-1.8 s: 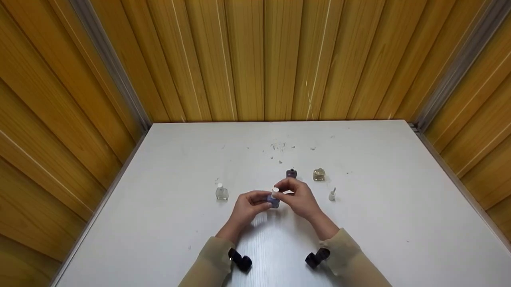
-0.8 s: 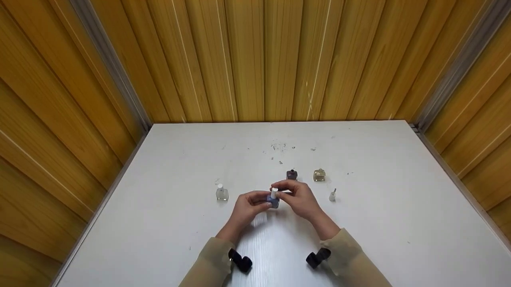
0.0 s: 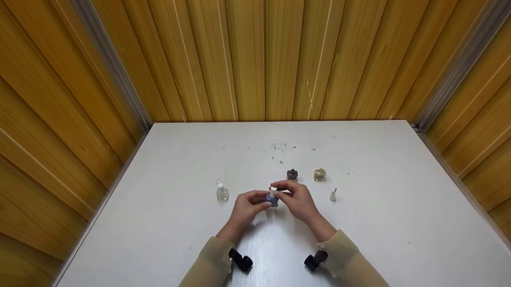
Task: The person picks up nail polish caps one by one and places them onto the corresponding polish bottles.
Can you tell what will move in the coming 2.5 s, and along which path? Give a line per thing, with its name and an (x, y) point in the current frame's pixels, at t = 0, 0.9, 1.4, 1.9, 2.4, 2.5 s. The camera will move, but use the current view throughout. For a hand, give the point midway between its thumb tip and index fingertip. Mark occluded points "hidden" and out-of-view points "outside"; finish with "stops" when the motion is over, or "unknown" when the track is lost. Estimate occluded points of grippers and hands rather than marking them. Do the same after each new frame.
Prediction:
blue nail polish bottle: (272, 200) (258, 195) (250, 195) stops
white cap with blue brush: (273, 191) (260, 188) (250, 188) stops
left hand: (276, 201) (262, 196) (253, 195) (250, 194) (245, 186) (244, 184)
right hand: (277, 192) (264, 189) (255, 189) (252, 189) (253, 185) (255, 183)

